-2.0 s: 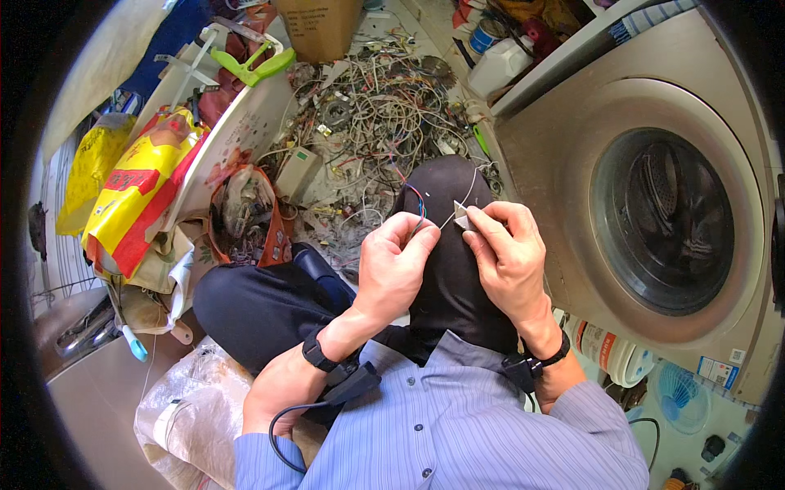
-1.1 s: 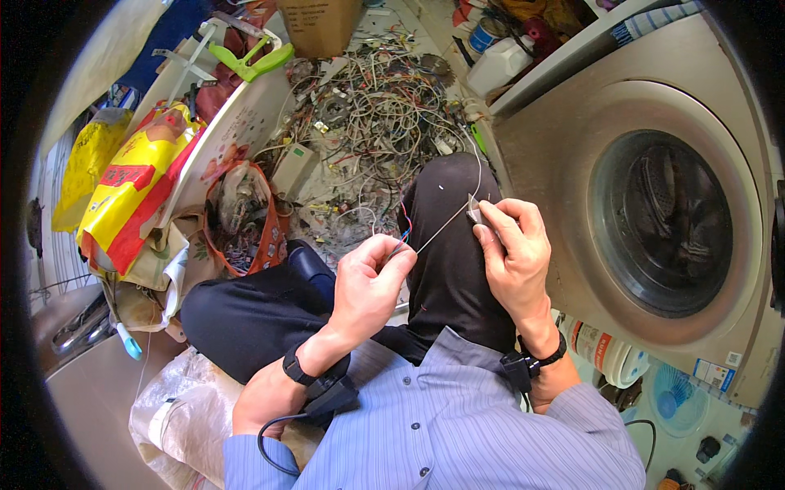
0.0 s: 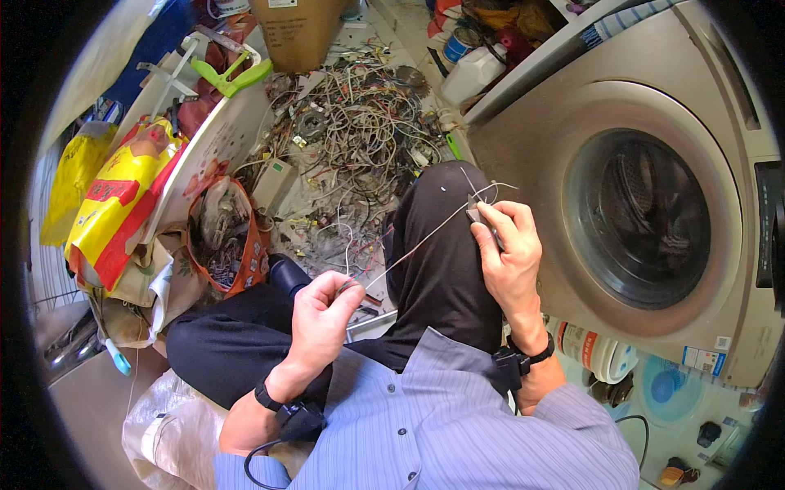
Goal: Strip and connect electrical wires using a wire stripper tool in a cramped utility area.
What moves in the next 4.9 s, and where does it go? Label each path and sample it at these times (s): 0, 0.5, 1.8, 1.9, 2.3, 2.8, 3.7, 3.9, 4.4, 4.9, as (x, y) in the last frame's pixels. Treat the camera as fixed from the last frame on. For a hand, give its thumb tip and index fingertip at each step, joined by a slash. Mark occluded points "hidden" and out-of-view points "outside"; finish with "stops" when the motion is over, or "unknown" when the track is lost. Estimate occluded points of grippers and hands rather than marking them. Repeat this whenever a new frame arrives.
gray utility knife: (476, 214) (488, 213) (497, 224) (495, 230) (474, 236) (461, 235) (465, 238) (459, 243) (482, 247) (420, 232)
thin white wire: (423, 241) (430, 237) (472, 221) (472, 221) (465, 224) (461, 223) (449, 234) (449, 238) (439, 208) (393, 236)
left hand: (361, 289)/(360, 296) (378, 293)/(370, 271) (452, 242)/(454, 243) (447, 237)/(451, 240) (442, 240)/(443, 243) (441, 241)/(437, 245) (421, 252)/(420, 257) (429, 247)/(428, 255) (422, 241)/(425, 251) (371, 244)/(388, 251)
right hand: (478, 228)/(484, 208) (490, 224)/(497, 206) (502, 235)/(513, 214) (495, 238)/(505, 217) (475, 247)/(483, 226) (465, 250)/(472, 230) (470, 250)/(476, 231) (464, 256)/(469, 235) (460, 247)/(452, 239) (395, 222)/(395, 232)

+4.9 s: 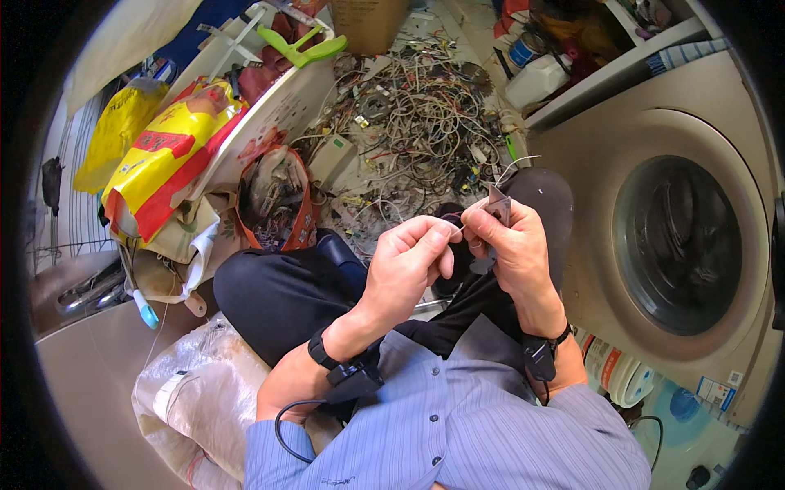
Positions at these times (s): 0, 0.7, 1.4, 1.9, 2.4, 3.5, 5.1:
gray utility knife: (493, 224) (476, 209) stops
thin white wire: (466, 224) (451, 207) (449, 209) (450, 204) (448, 203) (447, 204) (451, 197)
left hand: (445, 229)/(459, 238) (433, 211)/(444, 218) (446, 226)/(441, 213) (438, 215)/(444, 220) (429, 206)/(438, 208) (424, 205)/(430, 206) (432, 210)/(438, 208)
right hand: (472, 211)/(468, 221) (457, 195)/(447, 202) (454, 200)/(449, 204) (448, 207)/(444, 209) stops

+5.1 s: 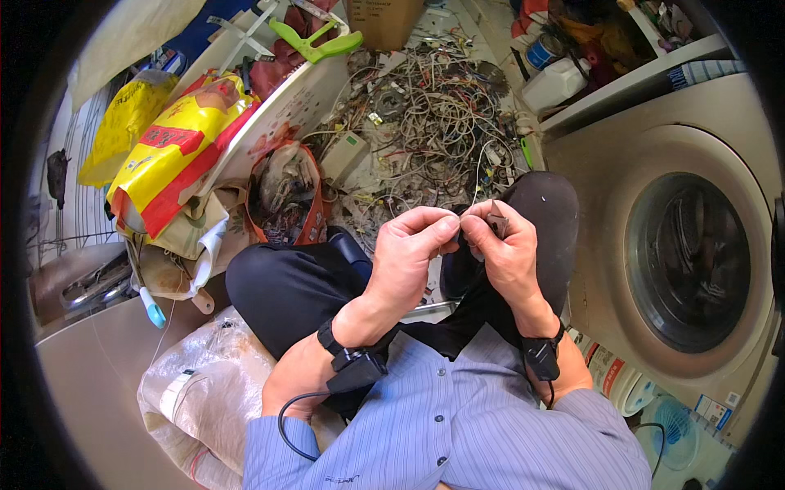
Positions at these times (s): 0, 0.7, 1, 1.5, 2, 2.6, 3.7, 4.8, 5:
thin white wire: (470, 207) (471, 202) (466, 206) (466, 203) (453, 202) (467, 200) (464, 200) (452, 204) (447, 204)
left hand: (450, 220)/(456, 218) (453, 220)/(459, 217) (457, 224)/(462, 225) (454, 220)/(460, 221) (437, 208)/(446, 212) (457, 223)/(462, 220) (457, 228)/(461, 225) (459, 220)/(459, 213) (450, 219)/(452, 214)

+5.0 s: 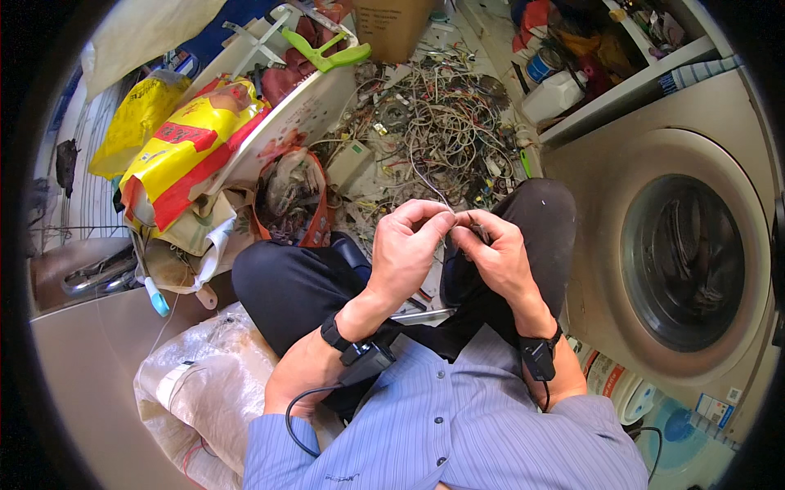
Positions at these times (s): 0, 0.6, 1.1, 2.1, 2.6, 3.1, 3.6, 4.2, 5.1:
gray utility knife: (478, 232) (494, 227) (493, 235) (493, 235) (493, 243) (498, 241) (518, 225) (499, 227) (499, 223)
thin white wire: (446, 205) (447, 212) (448, 211) (451, 207) (449, 208) (472, 211) (450, 198) (468, 204) (467, 206)
left hand: (449, 218)/(451, 214) (453, 224)/(456, 224) (449, 216)/(459, 220) (439, 205)/(448, 209) (436, 201)/(444, 212) (467, 236)/(471, 239) (452, 215)/(457, 219) (460, 231)/(465, 230) (454, 219)/(459, 216)
right hand: (457, 231)/(453, 223) (470, 223)/(467, 227) (485, 210)/(470, 220) (472, 216)/(469, 220) (492, 211)/(480, 225) (499, 201)/(488, 211) (502, 205)/(500, 198) (469, 221)/(469, 224) (476, 215)/(472, 219)

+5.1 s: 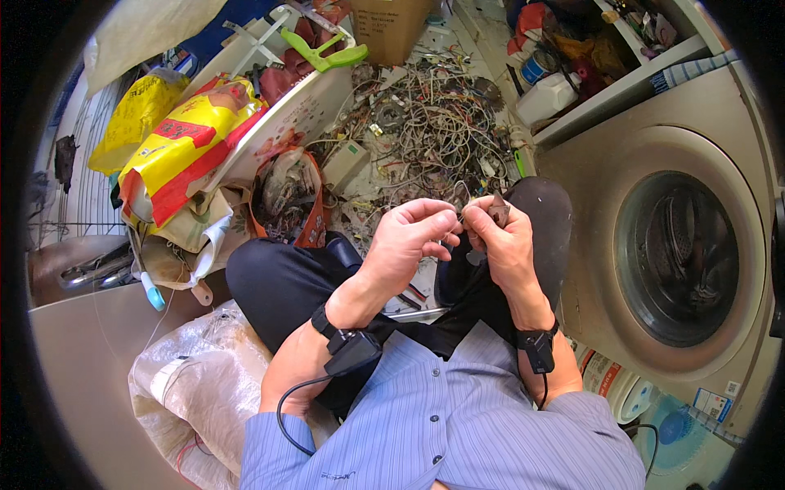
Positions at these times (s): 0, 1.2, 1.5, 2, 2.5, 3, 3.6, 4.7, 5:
gray utility knife: (493, 218) (487, 220) (497, 217) (516, 208) (500, 223) (481, 239) (475, 246) (479, 242) (488, 236)
thin white wire: (461, 201) (448, 195) (435, 191) (471, 211) (459, 207) (451, 203) (434, 218) (426, 197) (439, 205)
left hand: (448, 213)/(453, 211) (444, 209)/(447, 211) (419, 191)/(425, 194) (454, 228)/(457, 235) (442, 218)/(448, 219) (437, 214)/(448, 208) (434, 206)/(441, 207) (429, 200)/(436, 199) (424, 193)/(437, 204)
right hand: (470, 210)/(466, 214) (457, 215)/(456, 215) (469, 209)/(469, 216) (498, 192)/(502, 198) (481, 201)/(478, 198) (465, 217)/(459, 215) (453, 232)/(443, 236) (462, 225)/(445, 227) (470, 232)/(451, 224)

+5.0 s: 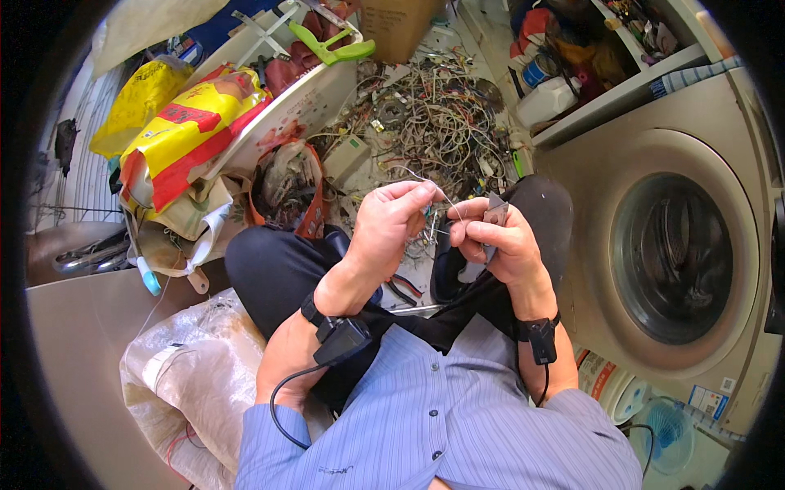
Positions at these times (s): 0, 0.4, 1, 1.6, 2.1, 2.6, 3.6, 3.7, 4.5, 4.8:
gray utility knife: (491, 228) (486, 230) (492, 217) (493, 235) (483, 230) (487, 231) (524, 222) (527, 222) (552, 227) (528, 224)
thin white wire: (443, 196) (448, 204) (451, 203) (451, 195) (444, 201) (440, 198) (398, 184) (395, 182) (334, 143) (323, 146)
left hand: (429, 184)/(441, 195) (438, 198)/(451, 217) (444, 211)/(441, 222) (443, 203)/(449, 205) (449, 202)/(455, 202) (438, 195)/(443, 207) (387, 167)/(399, 174) (382, 165)/(392, 172) (335, 149)/(349, 153) (332, 147)/(350, 150)
right hand: (473, 223)/(455, 215) (462, 224)/(456, 217) (464, 212)/(465, 212) (485, 199)/(478, 204) (463, 209)/(460, 210) (471, 206)/(463, 206) (533, 185)/(525, 190) (537, 184)/(529, 189) (573, 185)/(562, 187) (545, 176)/(523, 172)

